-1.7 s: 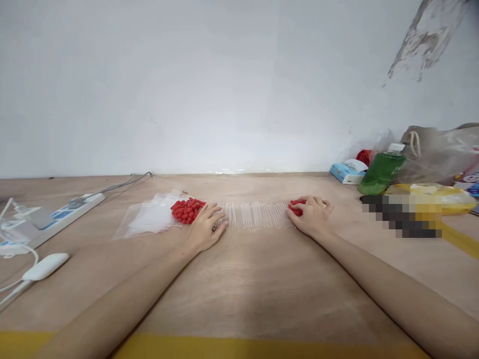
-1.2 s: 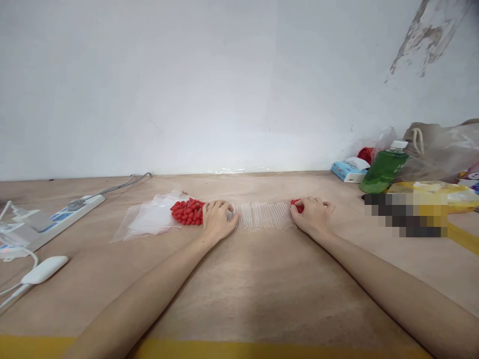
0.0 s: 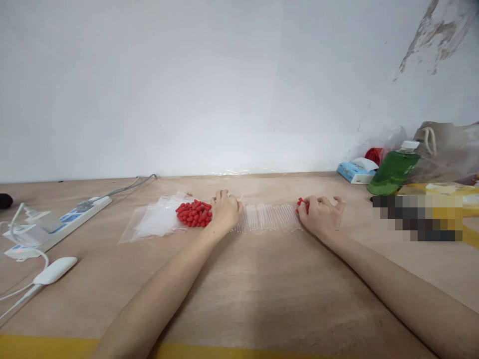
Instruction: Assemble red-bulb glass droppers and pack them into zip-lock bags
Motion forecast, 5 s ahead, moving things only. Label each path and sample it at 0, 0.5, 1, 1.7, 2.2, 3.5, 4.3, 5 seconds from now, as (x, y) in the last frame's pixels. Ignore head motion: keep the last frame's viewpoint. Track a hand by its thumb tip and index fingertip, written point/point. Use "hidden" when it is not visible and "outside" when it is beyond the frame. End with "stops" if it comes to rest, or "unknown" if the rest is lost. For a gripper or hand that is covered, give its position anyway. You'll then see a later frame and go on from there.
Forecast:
red rubber bulb: (301, 201) (299, 204) (272, 215) (264, 223) (264, 228) (296, 185) (285, 204) (285, 204)
clear glass dropper tube: (239, 202) (238, 216) (244, 219) (249, 223) (250, 228) (292, 204) (290, 218) (290, 218)
left hand: (239, 202)/(235, 205) (236, 223)/(240, 217) (243, 222)/(245, 221) (241, 226)/(250, 224) (238, 230)/(250, 228) (242, 220)/(242, 215) (256, 215)/(250, 214) (265, 210)/(257, 213)
right hand: (304, 203)/(306, 205) (305, 204)/(306, 203) (275, 217)/(269, 214) (264, 226)/(258, 225) (263, 230)/(258, 230) (296, 179)/(295, 177) (299, 206)/(302, 207) (303, 198)/(303, 202)

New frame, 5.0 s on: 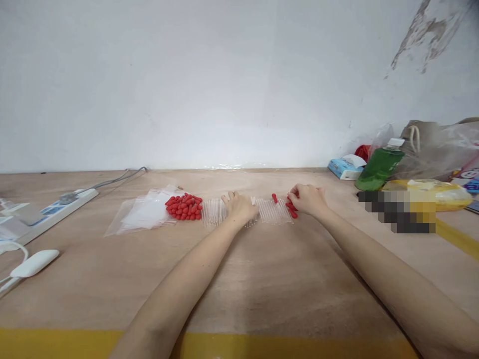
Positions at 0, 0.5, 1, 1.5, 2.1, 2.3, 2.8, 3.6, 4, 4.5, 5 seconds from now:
red rubber bulb: (293, 195) (257, 215) (257, 217) (256, 219) (254, 225) (255, 225) (253, 219) (285, 191) (282, 198) stops
clear glass dropper tube: (250, 200) (236, 216) (242, 218) (243, 220) (243, 224) (243, 224) (243, 221) (282, 203) (288, 211) stops
left hand: (255, 204)/(247, 208) (236, 219)/(237, 216) (238, 222)/(241, 218) (236, 222)/(243, 219) (236, 226)/(243, 223) (238, 227)/(244, 224) (242, 226)/(247, 221) (242, 224)/(245, 216) (242, 224)/(244, 218) (254, 209)/(248, 208) (261, 203)/(252, 203)
right hand: (292, 193)/(292, 197) (257, 217)/(251, 215) (257, 220)/(252, 220) (255, 223)/(249, 221) (255, 227)/(250, 227) (254, 227)/(250, 227) (253, 223)/(247, 223) (279, 194)/(283, 193) (279, 202)/(276, 197) (288, 194)/(290, 193) (291, 198)/(295, 203)

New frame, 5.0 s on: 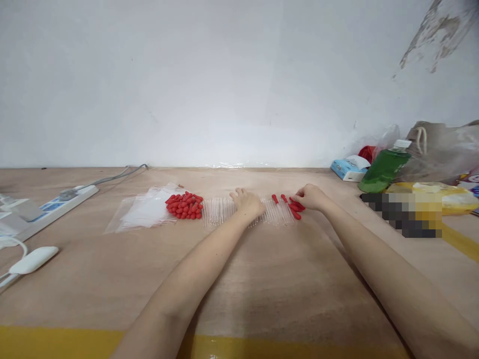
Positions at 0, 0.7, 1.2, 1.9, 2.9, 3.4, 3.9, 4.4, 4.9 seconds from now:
red rubber bulb: hidden (295, 194) (270, 193) (248, 219) (248, 223) (291, 179) (283, 192) (283, 199) (283, 199)
clear glass dropper tube: (258, 201) (235, 217) (234, 217) (237, 220) (237, 222) (278, 189) (275, 199) (291, 212) (291, 212)
left hand: (262, 204)/(253, 203) (234, 221)/(236, 216) (234, 222)/(234, 218) (232, 223)/(237, 220) (239, 225)/(245, 225) (234, 219)/(235, 208) (234, 220)/(234, 214) (234, 220)/(232, 214) (245, 206)/(235, 207)
right hand: (293, 198)/(296, 204) (296, 194)/(294, 197) (268, 196)/(265, 192) (249, 221)/(243, 220) (248, 227)/(243, 226) (289, 170)/(290, 175) (274, 195)/(279, 191) (300, 201)/(302, 203) (304, 200)/(303, 203)

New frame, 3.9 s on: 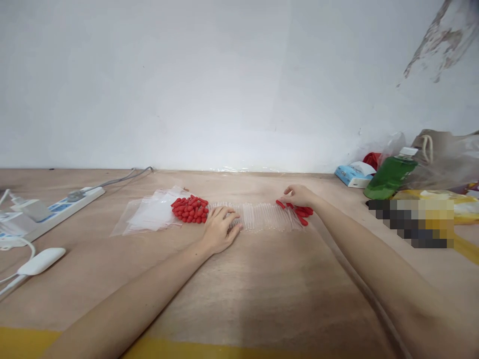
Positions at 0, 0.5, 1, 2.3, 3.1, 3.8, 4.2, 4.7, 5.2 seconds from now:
clear glass dropper tube: (282, 204) (298, 217) stops
red rubber bulb: hidden hidden (310, 203) (263, 229) (266, 232) (267, 236) (266, 226) (301, 192) (310, 196)
clear glass dropper tube: hidden hidden hidden (247, 230) (249, 231) (251, 236) (250, 229) (300, 210) (299, 199)
left hand: (241, 225)/(240, 219) (240, 225)/(239, 218) (251, 210)/(241, 211) (242, 233)/(247, 231) (243, 235)/(250, 233) (249, 240)/(253, 239) (250, 236)/(255, 229) (246, 228)/(249, 219) (245, 218)/(241, 214)
right hand: (280, 200)/(285, 195) (306, 207)/(308, 208) (310, 205)/(310, 208) (264, 233)/(256, 230) (263, 236)/(258, 232) (261, 240)/(257, 240) (258, 230)/(255, 226) (295, 187)/(295, 184) (301, 197)/(306, 200)

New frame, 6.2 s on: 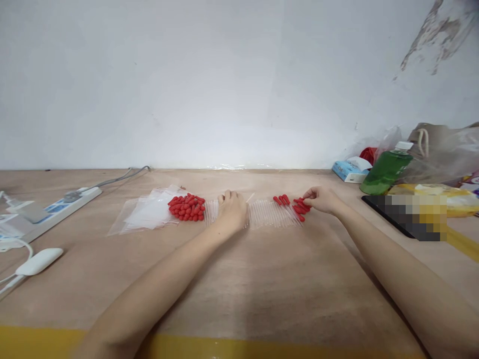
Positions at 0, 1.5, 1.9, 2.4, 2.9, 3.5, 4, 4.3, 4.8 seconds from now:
red rubber bulb: hidden (261, 229) (264, 231) (263, 234) (264, 237) (262, 229) (264, 230) (263, 227) (294, 187)
clear glass dropper tube: (249, 199) (243, 227) (247, 230) (246, 231) (248, 235) (246, 230) (247, 230) (247, 228) (280, 195)
left hand: (246, 203)/(242, 205) (233, 229)/(243, 226) (234, 231)/(247, 228) (236, 234)/(249, 231) (243, 236)/(254, 234) (243, 232)/(245, 229) (246, 233)/(249, 232) (245, 231)/(248, 230) (238, 226)/(241, 210)
right hand: (305, 202)/(305, 201) (258, 233)/(254, 230) (259, 233)/(255, 232) (259, 235)/(255, 236) (251, 239)/(254, 244) (261, 234)/(258, 227) (262, 233)/(256, 232) (265, 229)/(259, 227) (295, 181)/(291, 184)

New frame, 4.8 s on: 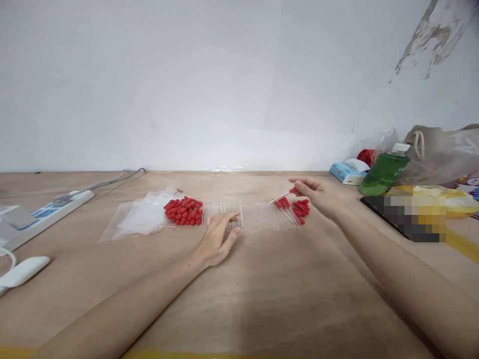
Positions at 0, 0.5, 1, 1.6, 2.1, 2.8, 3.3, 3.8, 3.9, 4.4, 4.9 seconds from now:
red rubber bulb: (294, 189) (291, 200) (291, 205) stops
clear glass dropper tube: (280, 197) (295, 213) (298, 219) (298, 219) (298, 219) (298, 219) (298, 219) hidden hidden hidden hidden
red rubber bulb: hidden hidden hidden hidden (308, 203) (303, 204) (308, 203) (263, 224) (259, 225) (261, 222) (258, 230)
clear glass dropper tube: hidden hidden hidden (243, 204) (236, 221) (237, 224) (237, 223) (239, 225) (238, 225) (241, 227) (242, 228)
left hand: (237, 230)/(240, 213) (240, 231)/(243, 224) (244, 212)/(238, 211) (243, 206)/(236, 208) (232, 227)/(236, 224) (233, 227)/(237, 226) (233, 228)/(237, 227) (235, 228)/(237, 227) (235, 229)/(238, 228) (236, 231)/(241, 228) (234, 232)/(243, 227)
right hand: (295, 183)/(291, 186) (287, 193)/(293, 195) (299, 209)/(301, 211) (303, 207)/(302, 211) (302, 202)/(304, 202) (299, 206)/(301, 205) (305, 208)/(305, 204) (261, 228)/(255, 226) (257, 229)/(250, 227) (260, 226)/(253, 223) (255, 234)/(250, 231)

